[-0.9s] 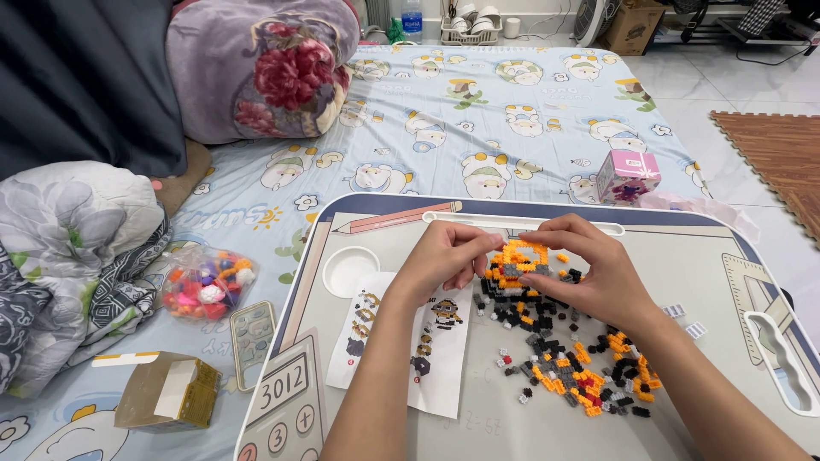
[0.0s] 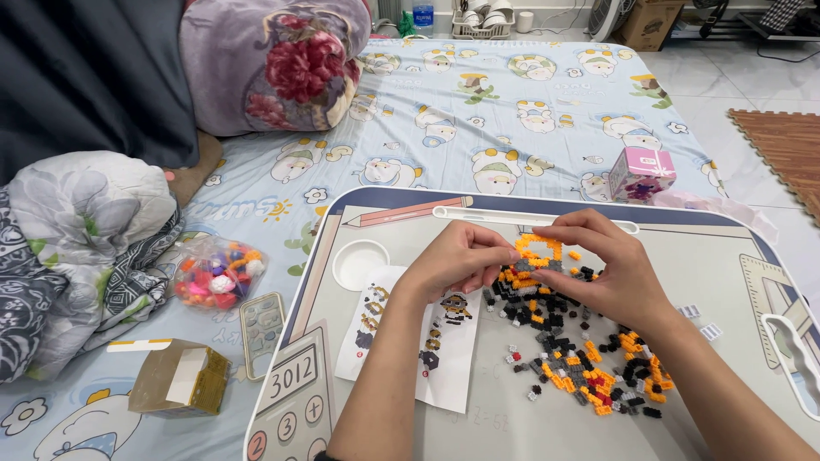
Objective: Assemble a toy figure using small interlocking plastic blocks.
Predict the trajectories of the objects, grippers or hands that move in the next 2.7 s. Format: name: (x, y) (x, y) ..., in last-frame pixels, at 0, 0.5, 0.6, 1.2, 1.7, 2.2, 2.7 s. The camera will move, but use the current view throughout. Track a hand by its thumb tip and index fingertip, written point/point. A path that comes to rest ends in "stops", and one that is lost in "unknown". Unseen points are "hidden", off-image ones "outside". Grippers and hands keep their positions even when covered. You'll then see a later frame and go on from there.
orange and gray block ring: (538, 254) (540, 250) (544, 248) (549, 241) (543, 246) (538, 251) (533, 259)
left hand: (514, 261)/(521, 262) (516, 257)/(524, 253) (524, 240)/(526, 249) (535, 228)/(529, 243) (517, 242)/(525, 240) (514, 250)/(516, 249) (507, 306)/(495, 262)

